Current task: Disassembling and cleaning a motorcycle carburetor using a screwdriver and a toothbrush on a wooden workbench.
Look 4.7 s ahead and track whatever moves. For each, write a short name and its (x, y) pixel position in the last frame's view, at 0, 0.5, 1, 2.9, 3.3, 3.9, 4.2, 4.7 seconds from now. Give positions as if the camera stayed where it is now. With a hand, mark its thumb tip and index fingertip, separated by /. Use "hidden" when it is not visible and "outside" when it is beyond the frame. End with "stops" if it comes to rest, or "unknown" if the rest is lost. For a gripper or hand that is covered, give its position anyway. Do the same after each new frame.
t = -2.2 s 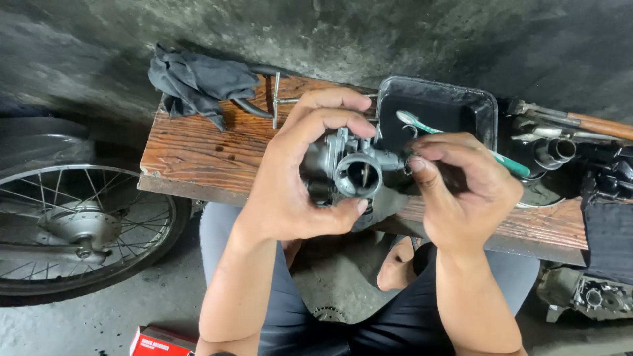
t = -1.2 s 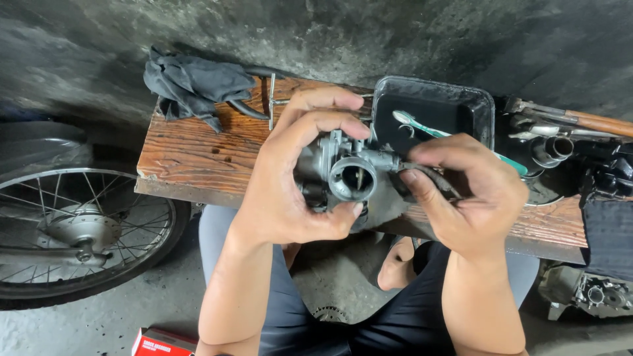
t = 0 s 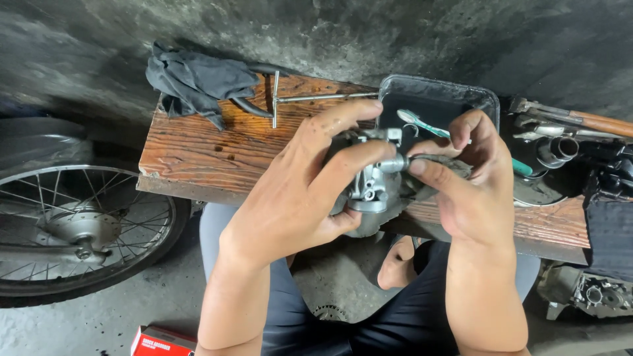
silver metal carburetor: (372, 178) (390, 138) (349, 160) (274, 172) (209, 101) (237, 111) (235, 119) (315, 131)
light gray torn rag: (405, 193) (393, 203) (423, 188) (292, 66) (201, 47) (209, 83) stops
throttle slide with needle: hidden hidden hidden hidden (289, 127) (302, 119) (308, 114) (396, 135)
left hand: (348, 198)/(383, 154) (373, 157)/(402, 147) (373, 215)/(324, 106) (283, 203)/(296, 113) (237, 105)/(188, 58) (266, 133)/(213, 85) (272, 139)/(219, 89) (337, 158)/(318, 97)
right hand: (414, 163)/(460, 151) (442, 157)/(446, 142) (451, 163)/(444, 129) (296, 0)/(320, 18) (244, 55)/(224, 35) (305, 131)/(304, 116) (309, 125)/(299, 113) (378, 144)/(395, 123)

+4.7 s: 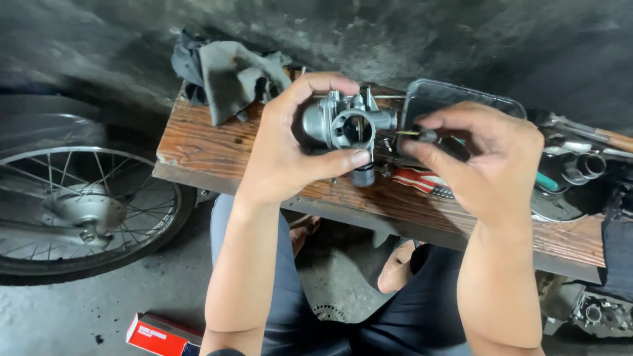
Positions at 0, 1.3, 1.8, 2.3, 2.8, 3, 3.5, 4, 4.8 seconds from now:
silver metal carburetor: (346, 126) (389, 147) (401, 151) (406, 162) (401, 143) (397, 144) (397, 145) (395, 142) (343, 102)
throttle slide with needle: (424, 134) (452, 151) (460, 150) (461, 154) (451, 136) (442, 134) hidden hidden hidden
left hand: (367, 154)/(352, 91) (405, 189)/(403, 124) (421, 195)/(422, 111) (419, 184)/(435, 127) (433, 189)/(411, 83) (433, 186)/(410, 84) (431, 182)/(411, 91) (428, 179)/(408, 85) (369, 127)/(351, 55)
right hand: (403, 143)/(423, 122) (447, 160)/(464, 140) (457, 161)/(471, 141) (451, 166)/(465, 142) (457, 146)/(460, 138) (451, 144)/(453, 137) (439, 153)/(430, 140) (436, 145)/(438, 135) (424, 136)/(422, 126)

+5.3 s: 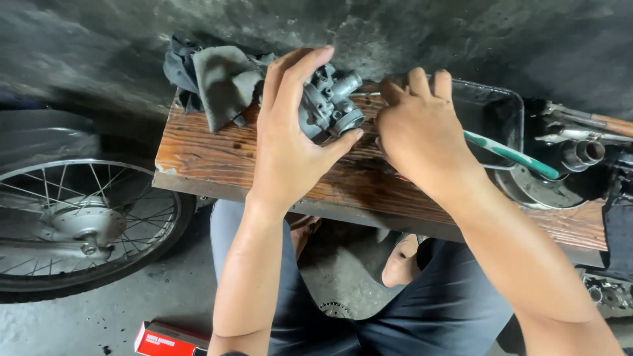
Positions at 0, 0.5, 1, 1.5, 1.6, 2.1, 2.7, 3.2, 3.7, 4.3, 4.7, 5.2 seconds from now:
silver metal carburetor: (327, 103) (307, 104) (309, 101) (315, 99) (317, 98) (320, 96) (335, 97) (357, 102) (364, 105) (374, 101) (318, 78) (318, 76)
small metal adjusting screw: hidden hidden hidden hidden hidden hidden (397, 111) (413, 127) (424, 139) (443, 111) (394, 119) hidden
left hand: (359, 131)/(329, 53) (343, 132)/(305, 52) (345, 133)/(310, 51) (347, 130)/(316, 49) (348, 130)/(319, 48) (351, 129)/(322, 45) (367, 131)/(339, 43) (388, 137)/(367, 49) (392, 139)/(377, 50) (391, 129)/(362, 49) (367, 96)/(292, 33) (362, 89)/(294, 33)
right hand: (397, 132)/(402, 134) (386, 119)/(407, 114) (377, 127)/(384, 121) (364, 126)/(371, 130) (362, 129)/(369, 130) (384, 121)/(388, 125) (401, 116)/(397, 100) (422, 133)/(420, 108) (427, 144)/(440, 112) (443, 115)/(457, 96) (395, 128)/(394, 116) (380, 121)/(369, 117)

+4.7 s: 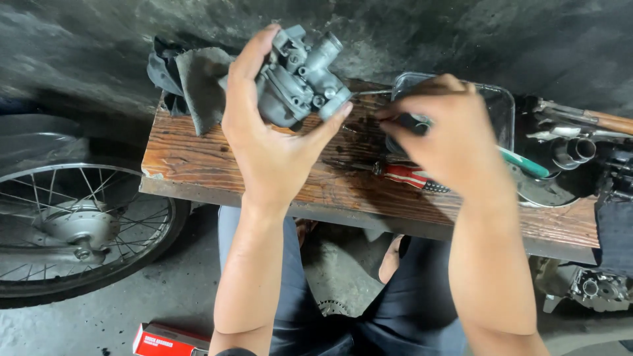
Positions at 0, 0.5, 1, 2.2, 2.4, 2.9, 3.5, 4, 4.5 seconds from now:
silver metal carburetor: (298, 81) (297, 79) (311, 93) (362, 103) (366, 104) (368, 105) (374, 109) (388, 113) (402, 124)
small metal adjusting screw: (381, 120) hidden hidden (425, 128) (420, 131) (402, 142) (400, 145) (443, 124) (424, 122)
small coil spring: (350, 130) (350, 130) hidden hidden hidden hidden hidden (435, 126) (421, 122)
left hand: (349, 98)/(267, 36) (344, 92)/(268, 36) (341, 101)/(288, 51) (375, 121)/(359, 61) (377, 123)/(364, 62) (380, 122)/(366, 64) (384, 125)/(371, 70) (383, 129)/(388, 82) (363, 133)/(406, 94)
right hand: (383, 129)/(380, 117) (368, 121)/(357, 117) (351, 128)/(351, 116) (414, 135)/(414, 122) (412, 138)/(412, 125) (405, 150)/(402, 139) (405, 153)/(402, 147) (444, 128)/(461, 120) (422, 130)/(439, 122)

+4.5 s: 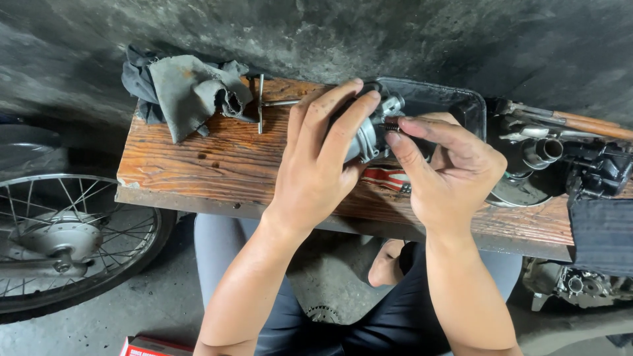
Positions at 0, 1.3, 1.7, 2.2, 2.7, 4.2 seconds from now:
silver metal carburetor: (371, 129) (380, 137) (379, 140) (316, 107) (310, 116) (343, 154)
small metal adjusting screw: (392, 126) (394, 131) (398, 134) hidden hidden (384, 165)
small coil spring: (387, 126) hidden hidden hidden hidden (376, 166)
screwdriver with American flag handle: (383, 177) (383, 177) (383, 177) (381, 177) (389, 192) (512, 147)
left hand: (336, 137)/(370, 99) (354, 121)/(391, 104) (366, 151)/(383, 104) (350, 138)/(307, 66) (339, 143)/(297, 84) (352, 153)/(360, 109)
right hand: (390, 134)/(406, 125) (401, 131)/(410, 136) (411, 141)/(412, 138) (390, 196)/(393, 177) (395, 198)/(400, 189) (562, 146)/(585, 119)

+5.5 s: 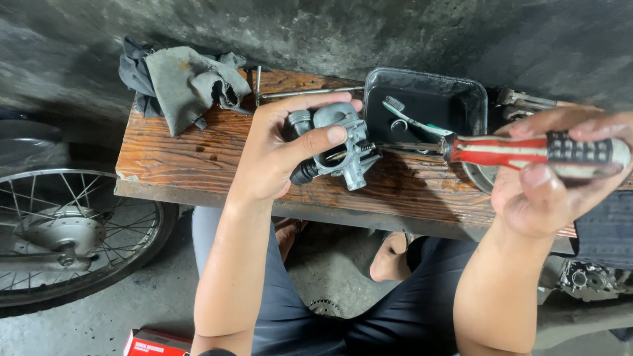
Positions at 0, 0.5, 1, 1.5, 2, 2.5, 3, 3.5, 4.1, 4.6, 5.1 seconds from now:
silver metal carburetor: (334, 141) (329, 137) (327, 133) (323, 126) (326, 138) (332, 139) (333, 141) (332, 138) (331, 140) (333, 141) (333, 150)
small metal adjusting screw: (369, 148) (363, 141) (362, 133) (359, 126) (363, 145) (370, 143) (371, 146) (368, 143) (368, 145) (372, 146) hidden
small coil spring: (364, 149) (359, 143) (359, 135) (355, 129) (358, 146) (365, 145) (366, 148) (363, 145) (363, 147) (368, 147) hidden
screwdriver with American flag handle: (497, 151) (476, 171) (447, 182) (422, 192) (490, 157) (490, 132) (487, 134) (485, 132) (485, 134) (487, 133) (483, 151)
left hand: (345, 129)/(353, 98) (342, 124)/(345, 91) (340, 117)/(340, 87) (335, 111)/(332, 83) (341, 135)/(340, 90) (350, 140)/(348, 93) (351, 142)/(350, 95) (344, 135)/(347, 90) (348, 140)/(346, 92) (358, 153)/(352, 96) (362, 187)/(346, 112)
right hand: (543, 158)/(581, 137) (503, 197)/(553, 182) (461, 224)/(490, 217) (429, 237)/(452, 247) (535, 163)/(573, 149) (534, 131)/(547, 110) (530, 131)/(541, 111) (526, 128)/(537, 111) (533, 127)/(539, 110) (535, 119)/(543, 107) (549, 153)/(551, 131)

